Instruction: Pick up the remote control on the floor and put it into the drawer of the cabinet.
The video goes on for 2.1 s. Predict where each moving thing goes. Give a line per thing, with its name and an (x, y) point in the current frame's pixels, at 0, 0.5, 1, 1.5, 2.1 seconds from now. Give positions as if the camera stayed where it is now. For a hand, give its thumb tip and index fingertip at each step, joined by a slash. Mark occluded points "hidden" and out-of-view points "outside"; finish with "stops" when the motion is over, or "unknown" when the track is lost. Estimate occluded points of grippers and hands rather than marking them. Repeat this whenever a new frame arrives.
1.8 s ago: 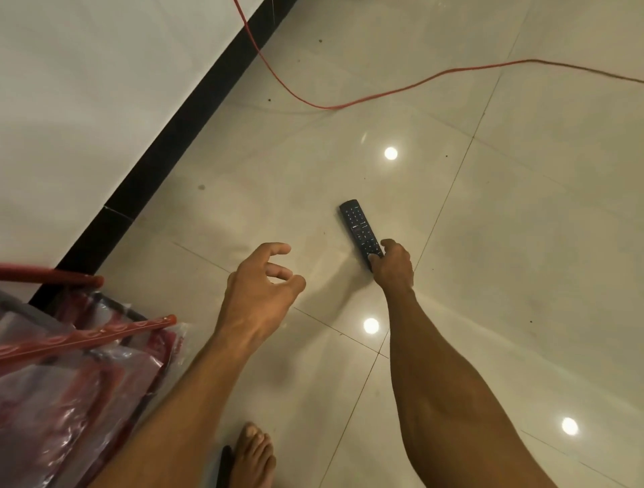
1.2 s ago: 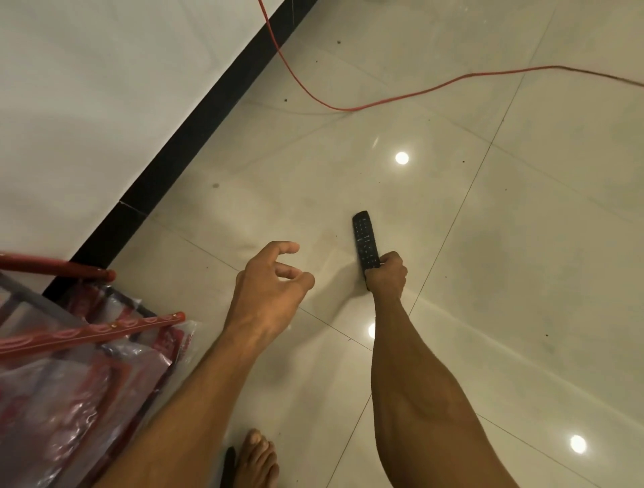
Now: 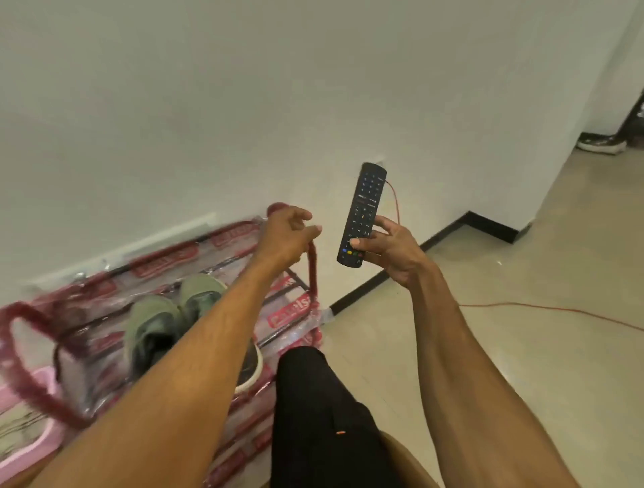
black remote control: (362, 214) (90, 245) outside outside outside
left hand: (320, 226)/(313, 218) (51, 234)/(57, 248) outside outside outside
right hand: (350, 247)/(355, 223) (102, 304)/(88, 260) outside outside outside

